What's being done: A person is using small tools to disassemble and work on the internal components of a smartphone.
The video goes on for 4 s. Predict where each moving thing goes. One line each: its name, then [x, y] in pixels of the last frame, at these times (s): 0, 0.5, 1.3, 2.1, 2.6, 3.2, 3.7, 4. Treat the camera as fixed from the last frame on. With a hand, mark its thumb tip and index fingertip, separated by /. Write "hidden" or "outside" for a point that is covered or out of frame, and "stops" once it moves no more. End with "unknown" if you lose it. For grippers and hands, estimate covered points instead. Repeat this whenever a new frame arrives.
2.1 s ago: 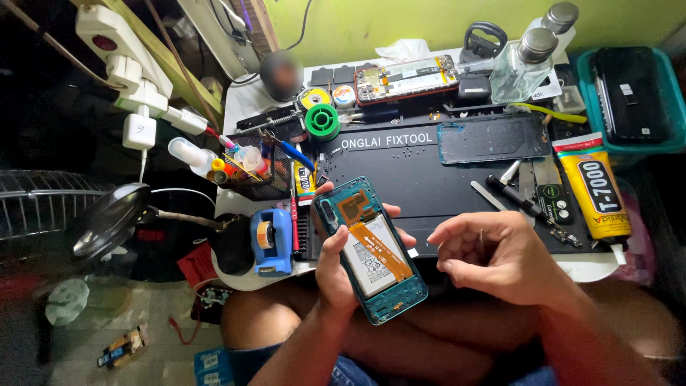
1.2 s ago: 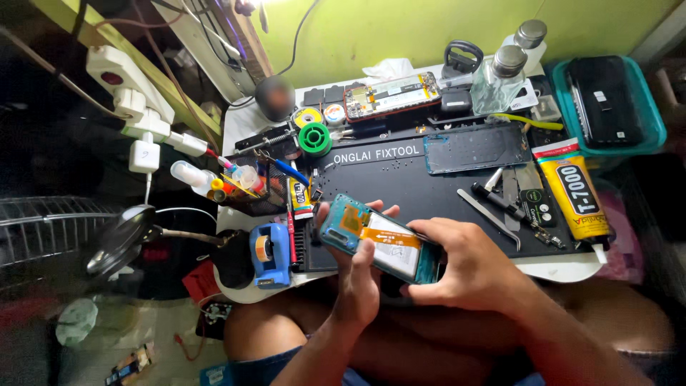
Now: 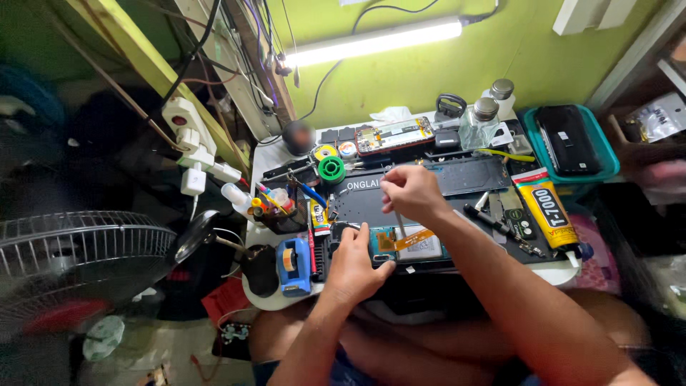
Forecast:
thin flat metal pry tool: [399, 222] [362, 182] [370, 189] stops
black precision screwdriver: [488, 221] [488, 221] hidden [507, 161] [524, 157] [525, 182] [513, 187] [527, 175]
small white-handled tool: [481, 200] [481, 200] hidden [487, 195] [487, 193] [490, 186] [493, 187] [489, 206]
left hand: [394, 266]/[364, 226] [401, 256]/[371, 225] [398, 262]/[371, 224] [393, 252]/[373, 226] [384, 247]/[371, 225] [435, 238]/[429, 221] [496, 220]/[497, 215] [495, 227]/[489, 220]
right hand: [383, 187]/[379, 185] [359, 178]/[363, 170] [474, 202]/[469, 198] [502, 147]/[503, 160] [514, 156]/[538, 145] [525, 188]/[521, 175] [504, 191]/[505, 187] [517, 174]/[521, 176]

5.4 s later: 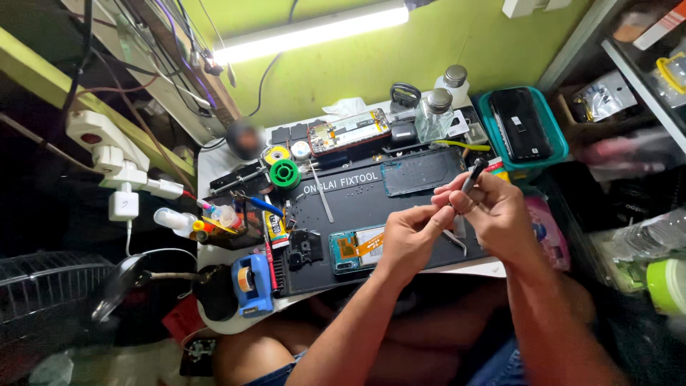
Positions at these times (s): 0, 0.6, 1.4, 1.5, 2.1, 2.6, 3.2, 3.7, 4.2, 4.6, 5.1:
black precision screwdriver: [467, 186] [440, 194] [452, 159] [421, 161] [397, 154] [387, 190] [385, 197] [375, 202] [357, 210] stops
left hand: [450, 205]/[454, 207] [418, 223]/[407, 207] [486, 253]/[495, 235] [489, 250]/[485, 237] [354, 238]/[346, 222] [359, 225]/[356, 220] [353, 230]/[352, 229] [350, 235]/[348, 234] [343, 258]/[339, 236] [352, 252]/[339, 232] [351, 251]/[340, 231]
right hand: [449, 191]/[448, 186] [436, 194]/[420, 189] [435, 165]/[440, 162] [408, 166]/[412, 162] [383, 158]/[388, 156] [376, 189]/[378, 185] [370, 207]/[377, 193] [356, 217]/[360, 203] [349, 216]/[350, 212] stops

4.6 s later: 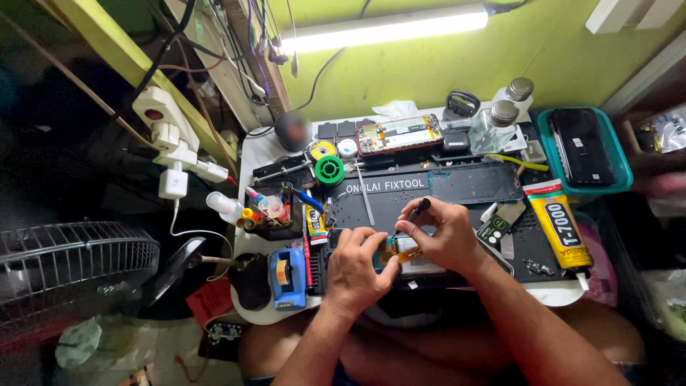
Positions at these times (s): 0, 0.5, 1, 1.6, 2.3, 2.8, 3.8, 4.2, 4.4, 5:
opened teal smartphone with orange flex cable: [413, 253] [413, 253] [413, 253] [413, 253] [413, 252] [414, 235] stops
black precision screwdriver: [413, 217] [415, 215] [407, 220] [397, 221] [400, 222] [405, 211] [402, 205] stops
left hand: [397, 259]/[386, 236] [397, 258]/[387, 235] [397, 259]/[387, 236] [380, 224]/[385, 215] [406, 280]/[390, 239] [412, 257]/[393, 221] [411, 257]/[390, 216] stops
right hand: [401, 222]/[403, 216] [403, 221]/[405, 215] [396, 226]/[397, 219] [395, 226]/[385, 214] [393, 227]/[385, 212] [402, 213]/[391, 202] [392, 206]/[389, 202] [387, 211]/[379, 196] [390, 205]/[398, 203] [396, 208]/[398, 201]

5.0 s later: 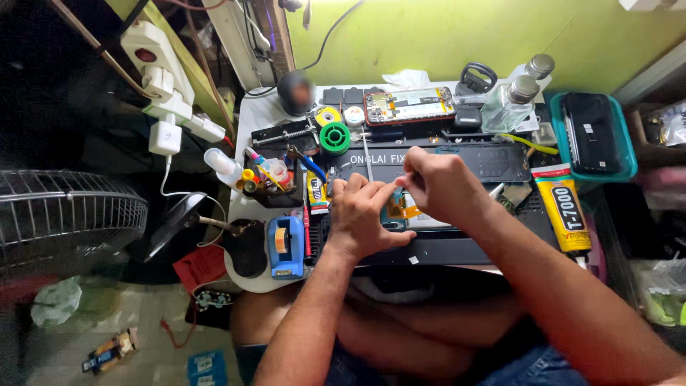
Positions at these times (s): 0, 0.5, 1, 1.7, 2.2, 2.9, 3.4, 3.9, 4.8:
black precision screwdriver: [406, 180] [406, 180] [413, 179] [449, 150] [434, 171] [437, 175] [435, 176] stops
left hand: [413, 233]/[397, 187] [417, 225]/[399, 188] [410, 219]/[400, 192] [406, 213]/[403, 186] [404, 198]/[401, 193] [406, 197]/[403, 196] [406, 197]/[403, 196] [408, 196]/[404, 197] [410, 201]/[404, 194]
right hand: [404, 179]/[407, 172] [404, 179]/[404, 174] [405, 179]/[405, 171] [445, 150]/[451, 140] [428, 166]/[435, 154] [428, 176]/[434, 159] [422, 178]/[430, 162] stops

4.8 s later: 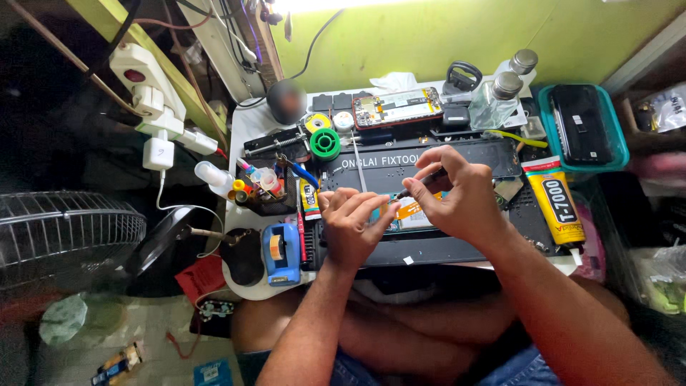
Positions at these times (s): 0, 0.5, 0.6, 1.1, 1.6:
black precision screwdriver: [420, 182] [423, 206] stops
left hand: [398, 204]/[391, 198] [379, 207]/[386, 190] stops
right hand: [411, 183]/[418, 168] [413, 208]/[415, 192] [412, 211]/[413, 194] stops

